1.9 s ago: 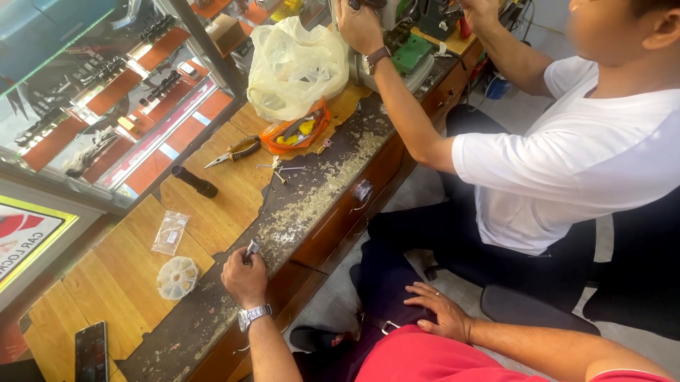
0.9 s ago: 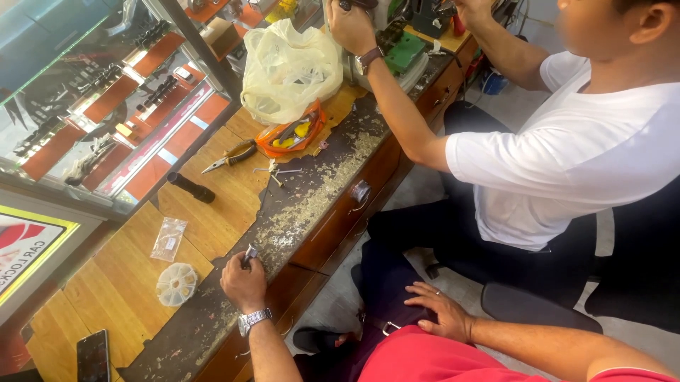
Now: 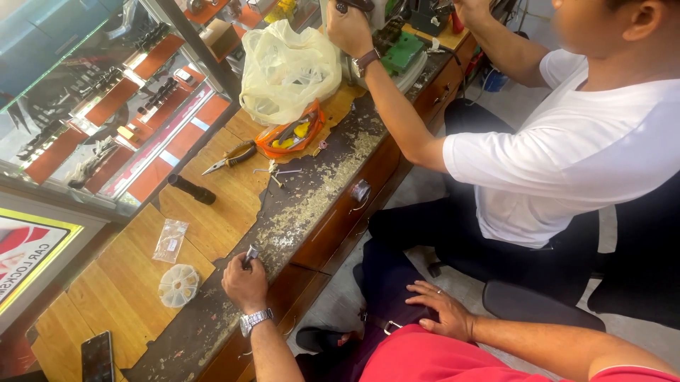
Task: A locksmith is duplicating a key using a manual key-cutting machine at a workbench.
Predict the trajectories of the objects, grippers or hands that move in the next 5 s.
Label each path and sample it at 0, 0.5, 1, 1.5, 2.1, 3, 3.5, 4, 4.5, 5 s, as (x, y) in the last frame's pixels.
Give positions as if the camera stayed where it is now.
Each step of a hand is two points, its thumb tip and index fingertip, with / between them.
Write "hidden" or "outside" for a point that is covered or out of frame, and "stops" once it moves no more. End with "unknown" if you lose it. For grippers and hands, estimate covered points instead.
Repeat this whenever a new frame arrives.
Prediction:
right hand: (420, 322)/(407, 303) (419, 323)/(407, 303) (419, 323)/(407, 302) (419, 323)/(407, 303) (419, 323)/(407, 303) (419, 323)/(407, 303) (396, 303)/(393, 293) (397, 307)/(390, 286) (566, 243)/(644, 202) (547, 231)/(610, 182)

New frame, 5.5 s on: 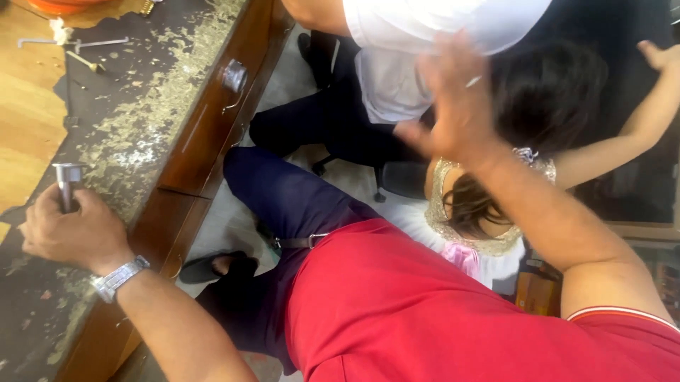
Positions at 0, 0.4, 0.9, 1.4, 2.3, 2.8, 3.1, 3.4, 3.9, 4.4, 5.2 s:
left hand: (66, 190)/(70, 188) (65, 191)/(55, 181) (70, 192)/(66, 184) (76, 193)/(70, 190) (61, 196)/(61, 193) (67, 198)/(57, 189) (73, 194)/(72, 189) (78, 194)/(73, 190) (77, 194)/(73, 191) (79, 193)/(73, 189) (83, 197)/(72, 192)
right hand: (400, 129)/(421, 54) (250, 207)/(244, 175) (258, 215)/(246, 193) (267, 201)/(257, 181) (263, 199)/(256, 179) (266, 198)/(257, 177) (266, 200)/(259, 180) (267, 200)/(259, 182) (266, 200)/(259, 182) (266, 201)/(260, 182) (264, 203)/(260, 188)

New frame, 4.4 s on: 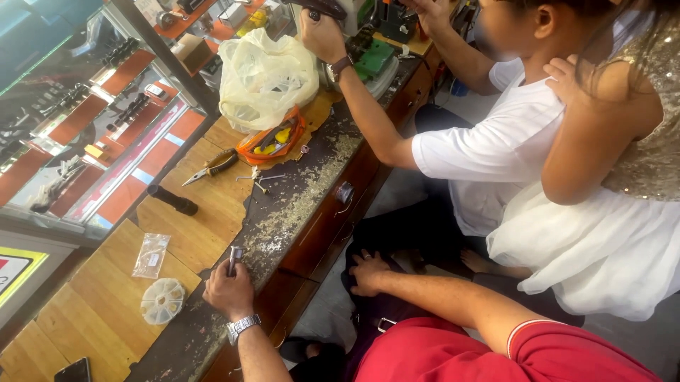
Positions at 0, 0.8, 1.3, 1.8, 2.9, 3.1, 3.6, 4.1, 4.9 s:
silver metal lock cylinder: (234, 259) (233, 258) (237, 257) (238, 258) (238, 258) (238, 259) (236, 258) (231, 261) (204, 272)
left hand: (236, 264)/(234, 261) (237, 267)/(233, 263) (238, 264)/(236, 260) (238, 265)/(236, 261) (239, 264)/(236, 262) (239, 264)/(237, 262) (238, 264)/(239, 265) (235, 268)/(234, 264) (220, 290)/(220, 288)
right hand: (352, 290)/(351, 274) (351, 293)/(351, 278) (420, 321)/(409, 319) (406, 318)/(400, 313) stops

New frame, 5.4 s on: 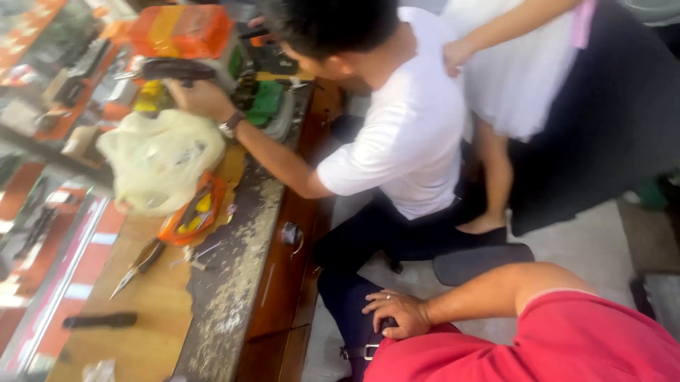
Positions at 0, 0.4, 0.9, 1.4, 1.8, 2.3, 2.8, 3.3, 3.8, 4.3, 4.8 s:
silver metal lock cylinder: (182, 370) (195, 367) (194, 367) (194, 368) (194, 367) (196, 366) (198, 364) stops

